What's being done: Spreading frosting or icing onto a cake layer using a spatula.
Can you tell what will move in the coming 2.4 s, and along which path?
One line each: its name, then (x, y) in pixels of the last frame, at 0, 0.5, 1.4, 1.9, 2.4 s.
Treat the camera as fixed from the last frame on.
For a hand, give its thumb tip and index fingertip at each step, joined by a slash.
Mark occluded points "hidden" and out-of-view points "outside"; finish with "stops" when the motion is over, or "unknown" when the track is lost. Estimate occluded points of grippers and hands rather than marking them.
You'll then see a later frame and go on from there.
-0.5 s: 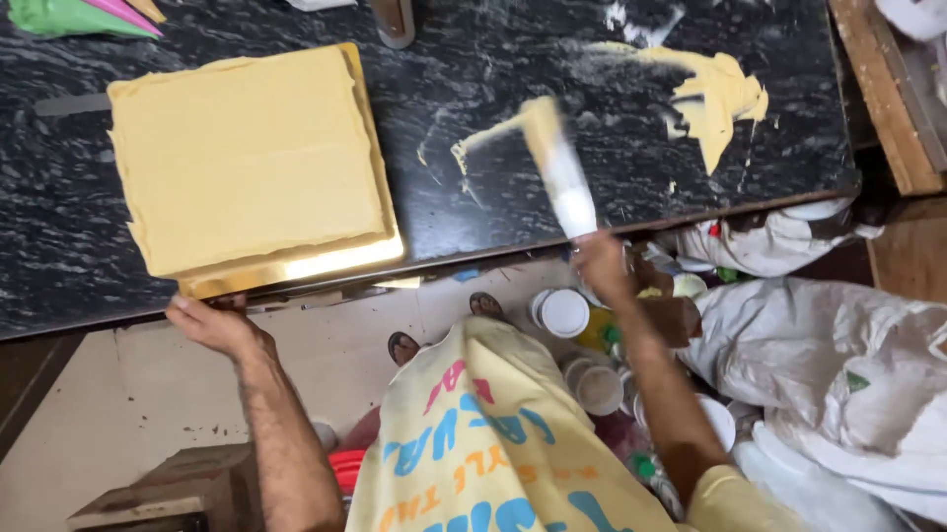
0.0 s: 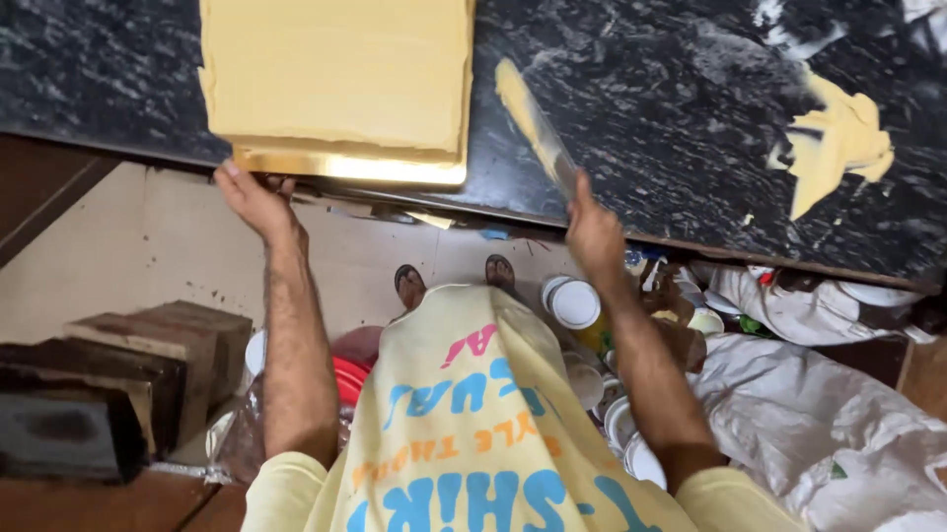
yellow frosted cake on gold board: (337, 71) (371, 70) (341, 80) (297, 96) (261, 108)
blue-handled icing spatula: (542, 140) (750, 182) (709, 205) (708, 179) (708, 179)
left hand: (228, 165)/(239, 157) (276, 207)/(305, 186) (205, 194)/(280, 165) unknown
right hand: (575, 206)/(585, 173) (714, 253)/(737, 223) (629, 293)/(667, 268) outside outside

